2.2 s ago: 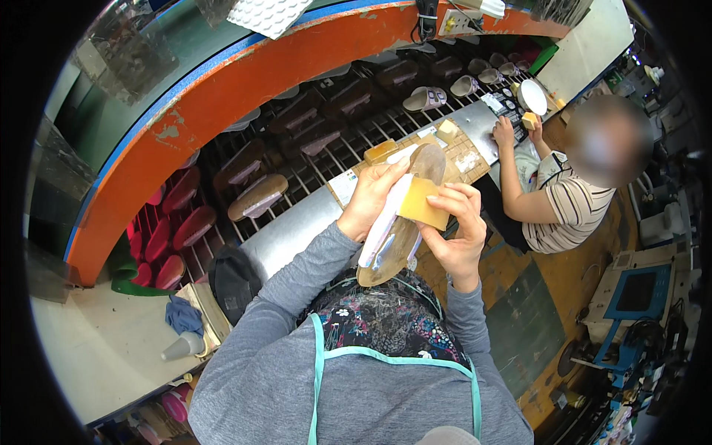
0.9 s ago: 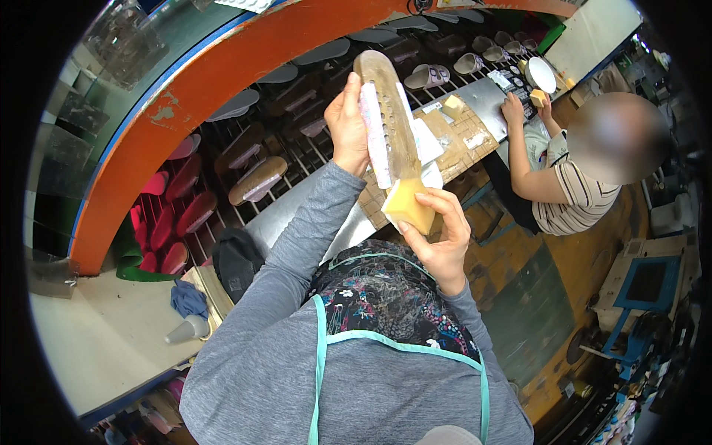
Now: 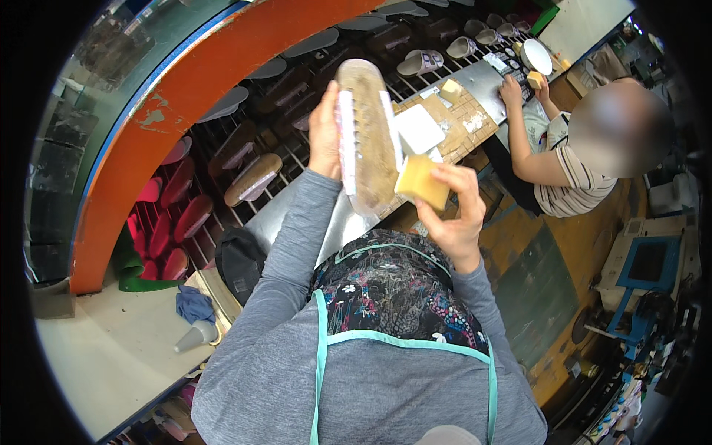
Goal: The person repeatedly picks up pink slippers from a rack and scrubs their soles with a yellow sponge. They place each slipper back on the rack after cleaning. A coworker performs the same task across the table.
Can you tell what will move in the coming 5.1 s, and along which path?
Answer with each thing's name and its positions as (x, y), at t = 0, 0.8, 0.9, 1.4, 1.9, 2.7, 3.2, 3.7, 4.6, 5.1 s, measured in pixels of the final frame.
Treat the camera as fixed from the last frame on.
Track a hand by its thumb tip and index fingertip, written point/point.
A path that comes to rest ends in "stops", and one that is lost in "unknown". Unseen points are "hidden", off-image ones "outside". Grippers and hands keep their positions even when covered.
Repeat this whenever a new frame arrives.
yellow sponge block: (423, 181) (405, 200) (408, 198) (412, 187) (377, 180) (457, 186) (499, 189) (489, 182) (475, 222) (438, 198)
pink slipper with tan sole: (367, 136) (357, 143) (356, 146) (345, 146) (357, 131) (302, 111) (354, 100) (363, 105) stops
left hand: (333, 84)/(357, 91) (307, 104)/(340, 100) (307, 106)/(340, 102) (302, 107)/(332, 102) (318, 88)/(343, 95) (267, 114)/(278, 110) (349, 110)/(344, 118) (413, 69)/(425, 58) (400, 227)/(416, 222) (383, 232)/(390, 225)
right hand: (422, 198)/(430, 172) (395, 211)/(415, 196) (398, 207)/(419, 193) (399, 202)/(418, 185) (382, 197)/(380, 173) (453, 197)/(472, 178) (493, 197)/(516, 186) (483, 191)/(506, 176) (488, 230)/(476, 222) (450, 201)/(439, 196)

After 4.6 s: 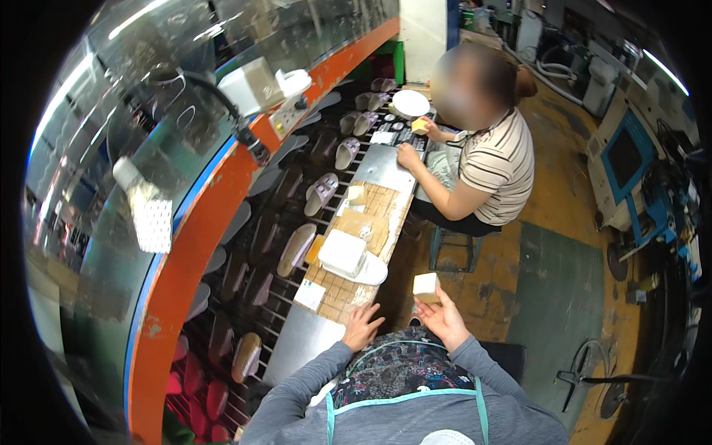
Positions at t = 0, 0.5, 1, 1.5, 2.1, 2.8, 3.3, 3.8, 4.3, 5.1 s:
yellow sponge block: (426, 287) (382, 290) (388, 300) (392, 304) (380, 297) (396, 292) (380, 298) (397, 289) (373, 292) (388, 294)
left hand: (376, 328)/(384, 317) (368, 338)/(371, 330) (366, 338)/(372, 329) (366, 334)/(369, 326) (361, 320)/(358, 304) (202, 352)/(198, 377) (326, 314)/(305, 292) (314, 258)/(303, 239) (346, 317)/(344, 303) (340, 317)/(341, 301)
right hand: (438, 287)/(428, 286) (390, 288)/(384, 288) (395, 297)/(391, 298) (401, 299)/(394, 301) (389, 289)/(382, 293) (403, 284)/(393, 292) (387, 291)/(378, 297) (404, 283)/(395, 286) (380, 287)/(373, 290) (397, 290)/(390, 292)

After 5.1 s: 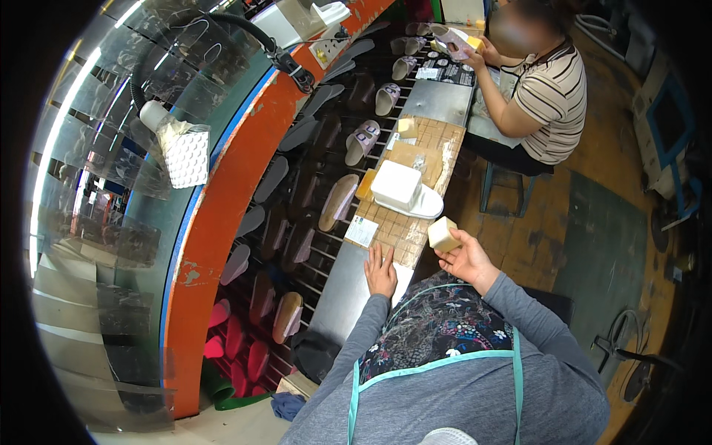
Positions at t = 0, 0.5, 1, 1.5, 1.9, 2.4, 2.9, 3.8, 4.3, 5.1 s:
yellow sponge block: (443, 234) (463, 223) (485, 214) (482, 238) (441, 242) (421, 251) (453, 222) (452, 221) (447, 221) (441, 205)
pink slipper with tan sole: (362, 142) (362, 142) (362, 142) (362, 142) (362, 142) (362, 142) (362, 142) (362, 142) (362, 142) (329, 178)
left hand: (390, 264)/(392, 248) (389, 265)/(391, 249) (388, 267)/(386, 249) (388, 267)/(387, 250) (391, 266)/(390, 248) (393, 265)/(391, 247) (388, 265)/(387, 248) (385, 264)/(384, 248) (342, 185)/(339, 180) (330, 198)/(332, 202)
right hand: (452, 228)/(444, 233) (472, 218)/(463, 223) (494, 209)/(484, 213) (489, 231)/(480, 235) (448, 236)/(441, 241) (428, 245)/(422, 248) (461, 216)/(453, 220) (462, 215)/(452, 219) (456, 214)/(447, 220) (444, 214)/(440, 197)

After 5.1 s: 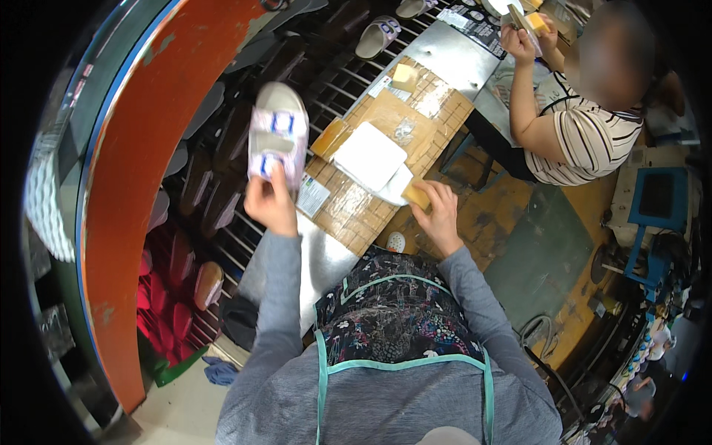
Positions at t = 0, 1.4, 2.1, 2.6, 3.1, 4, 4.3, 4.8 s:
yellow sponge block: (416, 196) (373, 274) (403, 243) (390, 267) (389, 274) (381, 255) (407, 239) (406, 270)
pink slipper with tan sole: (278, 138) (357, 249) (381, 243) (384, 208) (337, 169) (308, 195) (303, 199) (316, 204)
left hand: (275, 164)/(276, 167) (299, 259)/(341, 221) (329, 248)/(370, 218) (325, 214)/(373, 186) (294, 217)/(335, 170) (263, 227)/(294, 186) (261, 226)/(290, 186) (268, 225)/(297, 180)
right hand: (416, 207)/(418, 186) (387, 284)/(382, 282) (410, 258)/(408, 245) (399, 279)/(394, 270) (386, 291)/(404, 257) (375, 268)/(389, 249) (398, 251)/(413, 231) (403, 277)/(406, 261)

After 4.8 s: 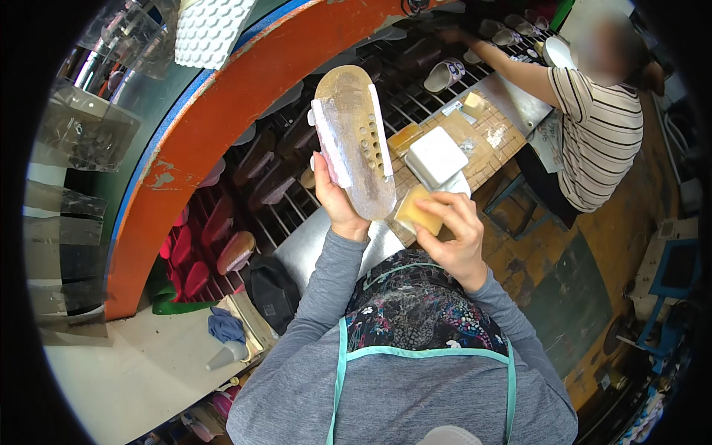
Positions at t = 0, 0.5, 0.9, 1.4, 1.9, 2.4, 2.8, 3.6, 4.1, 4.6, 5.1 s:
yellow sponge block: (419, 211) (448, 209) (467, 199) (472, 168) (453, 167) (455, 143) (452, 160) (441, 177) (434, 167) (456, 166) (439, 170)
pink slipper with tan sole: (353, 141) (378, 149) (343, 176) (395, 159) (430, 154) (441, 146) (444, 129) (411, 94) (400, 109) (392, 125) (376, 123)
left hand: (311, 155)/(343, 129) (330, 145)/(362, 130) (254, 210)/(272, 172) (355, 124)/(388, 123) (404, 117)/(425, 129) (420, 116)/(440, 134) (419, 96)/(435, 116) (358, 71)/(383, 78) (344, 89)/(369, 87) (334, 106)/(363, 93) (316, 104)/(342, 89)
right hand: (418, 224)/(419, 197) (450, 219)/(451, 202) (467, 207)/(469, 193) (476, 189)/(483, 156) (466, 190)/(458, 166) (466, 167)/(460, 141) (463, 182)/(455, 158) (445, 197)/(446, 169) (439, 186)/(437, 162) (450, 176)/(463, 155) (441, 188)/(442, 164)

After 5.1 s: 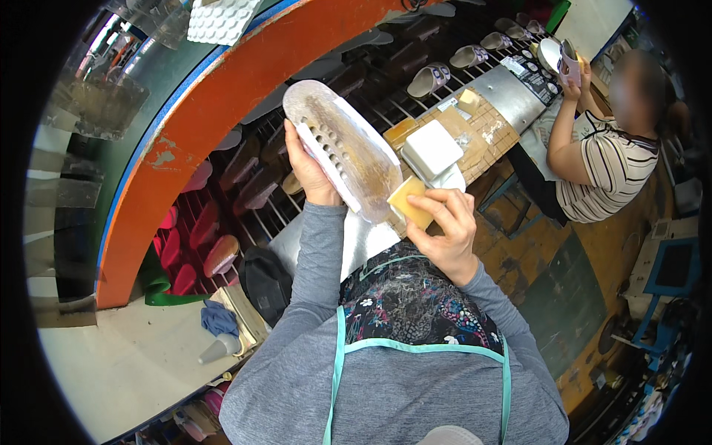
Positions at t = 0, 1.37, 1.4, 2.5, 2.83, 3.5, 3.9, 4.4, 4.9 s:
yellow sponge block: (412, 201) (407, 193) (405, 195) (467, 185) (476, 191) (474, 203) (464, 193) (474, 191) (499, 167)
pink slipper with tan sole: (343, 151) (382, 146) (379, 142) (367, 112) (362, 114) stops
pink slipper with tan sole: (428, 80) (428, 80) (428, 80) (428, 80) (424, 66) (429, 41) (371, 198) (367, 210) (537, 181)
left hand: (283, 124)/(313, 104) (357, 113)/(373, 125) (349, 109)/(366, 121) (366, 130)/(363, 137) (414, 85)/(415, 92) (375, 69)/(393, 68) (338, 217)/(353, 219) (368, 229)/(355, 205) (416, 155)/(459, 154)
right hand: (413, 220)/(414, 197) (409, 206)/(418, 174) (407, 210)/(415, 178) (464, 194)/(487, 168) (481, 194)/(492, 182) (474, 207)/(484, 197) (460, 203)/(467, 188) (479, 194)/(480, 189) (492, 193)/(515, 170)

